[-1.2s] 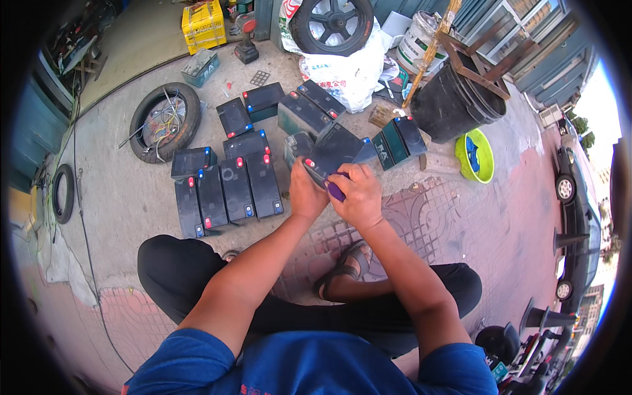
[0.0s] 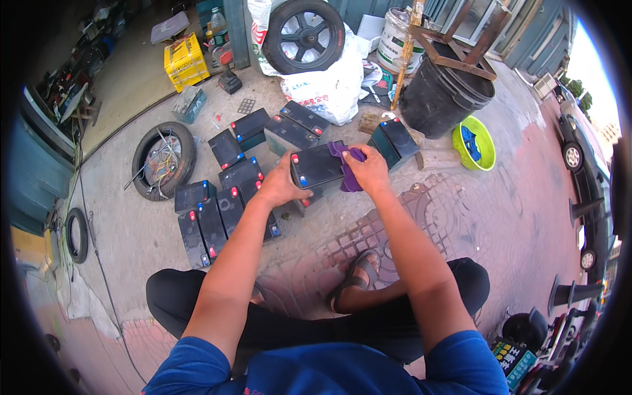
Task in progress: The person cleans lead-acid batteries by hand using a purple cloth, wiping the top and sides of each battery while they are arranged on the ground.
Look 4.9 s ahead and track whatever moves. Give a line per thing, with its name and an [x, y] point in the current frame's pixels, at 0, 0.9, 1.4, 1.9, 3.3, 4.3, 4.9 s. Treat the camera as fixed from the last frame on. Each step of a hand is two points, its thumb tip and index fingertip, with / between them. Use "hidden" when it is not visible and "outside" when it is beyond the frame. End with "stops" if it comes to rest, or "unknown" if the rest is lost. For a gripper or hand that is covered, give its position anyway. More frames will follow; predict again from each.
purple cloth: [348, 166] [329, 158] [339, 134] [344, 131] stops
left hand: [313, 196]/[292, 152] [317, 182]/[309, 149] [318, 199]/[312, 156] [306, 226]/[300, 204] [297, 207]/[296, 199] stops
right hand: [348, 154]/[355, 152] [327, 161]/[328, 150] [343, 129]/[347, 124] stops

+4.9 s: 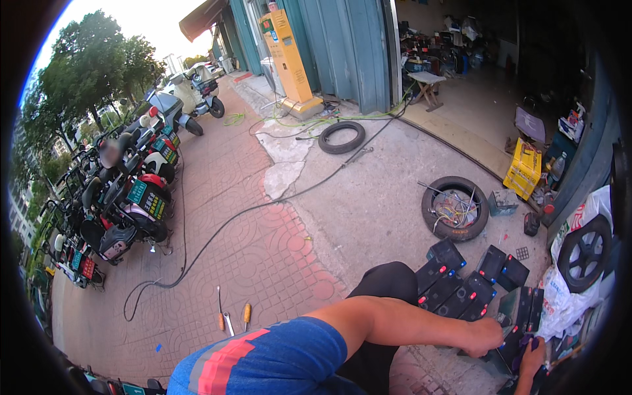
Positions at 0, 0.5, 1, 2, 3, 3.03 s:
left hand: [479, 351]/[482, 345] [479, 350]/[482, 347] [478, 351]/[482, 347] [472, 352]/[478, 350] [488, 357]/[476, 360] [488, 358]/[476, 361]
right hand: [534, 342]/[540, 338] [533, 342]/[540, 339] [532, 342]/[540, 338] [522, 345]/[536, 339] [552, 338]/[552, 345] [553, 338]/[552, 347]

